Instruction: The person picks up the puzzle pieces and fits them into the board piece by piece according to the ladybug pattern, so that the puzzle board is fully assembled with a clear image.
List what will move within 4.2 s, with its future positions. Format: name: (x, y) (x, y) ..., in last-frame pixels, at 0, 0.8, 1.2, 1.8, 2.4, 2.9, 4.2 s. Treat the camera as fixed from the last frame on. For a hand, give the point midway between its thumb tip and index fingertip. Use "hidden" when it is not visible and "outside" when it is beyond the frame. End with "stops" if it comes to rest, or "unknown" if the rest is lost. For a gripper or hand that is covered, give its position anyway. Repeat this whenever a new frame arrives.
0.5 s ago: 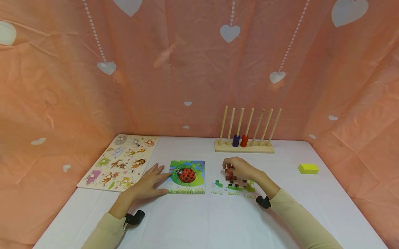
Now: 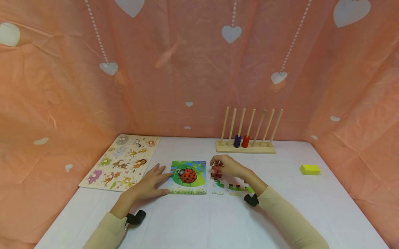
red spotted ladybug body puzzle piece: (216, 172) (191, 172) (190, 173) (186, 175) stops
right hand: (211, 168) (187, 173) (187, 177) (182, 178) (180, 177) (183, 185) (189, 181)

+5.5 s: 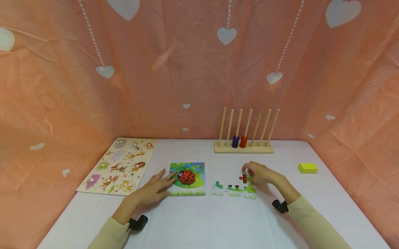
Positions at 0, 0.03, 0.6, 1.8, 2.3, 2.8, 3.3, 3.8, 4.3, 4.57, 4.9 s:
red and green puzzle piece: (246, 178) (246, 179) (245, 178) (205, 169) (197, 172) (196, 176) stops
right hand: (245, 177) (245, 177) (247, 176) (202, 171) (193, 173) (192, 176) (194, 178) (194, 179) (194, 179) (192, 187) (190, 192)

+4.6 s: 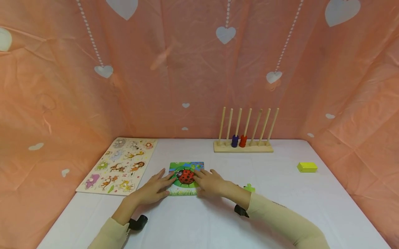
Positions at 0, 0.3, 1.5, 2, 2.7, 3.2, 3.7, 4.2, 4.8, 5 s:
dark green and white corner puzzle piece: hidden hidden (216, 187) (216, 187) (216, 188) (214, 188) (211, 189) (187, 183) (176, 183) (175, 184)
right hand: (192, 187) (189, 191) (213, 187) (212, 187) (213, 190) (212, 191) (206, 190) (182, 181) (172, 181) (172, 182)

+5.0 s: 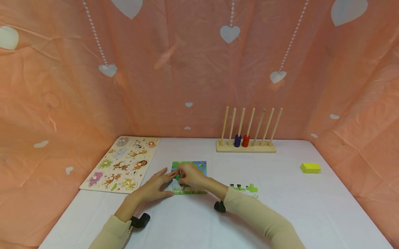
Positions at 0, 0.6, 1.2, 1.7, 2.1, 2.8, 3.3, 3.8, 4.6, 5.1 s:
right hand: (174, 181) (174, 181) (174, 183) (175, 185) (174, 190) (172, 188) (205, 185) (230, 186) stops

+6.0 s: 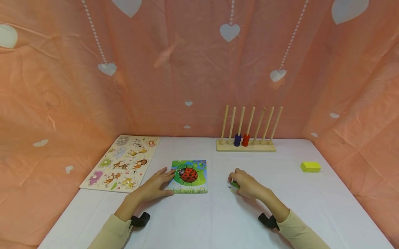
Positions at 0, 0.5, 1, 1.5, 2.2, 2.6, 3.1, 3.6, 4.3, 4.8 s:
ladybug legs and grass puzzle piece: (234, 185) (224, 183) (196, 179) (189, 183) (187, 183) (187, 184) (188, 185) stops
right hand: (231, 188) (221, 183) (192, 175) (186, 180) (183, 185) (182, 186) (182, 187) (182, 199) (182, 190) (223, 170)

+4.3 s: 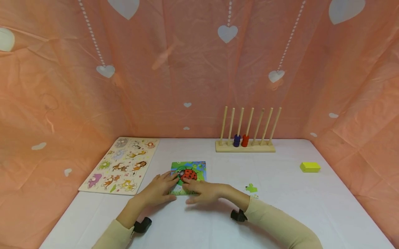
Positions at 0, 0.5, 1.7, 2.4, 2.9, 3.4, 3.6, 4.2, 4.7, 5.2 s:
light green and white corner puzzle piece: (252, 190) (252, 190) (252, 190) (229, 184) (199, 182) (199, 184) stops
right hand: (182, 192) (222, 171) (247, 193) (227, 181) (196, 179) (195, 185) (194, 184) (193, 187) (194, 195) (202, 192)

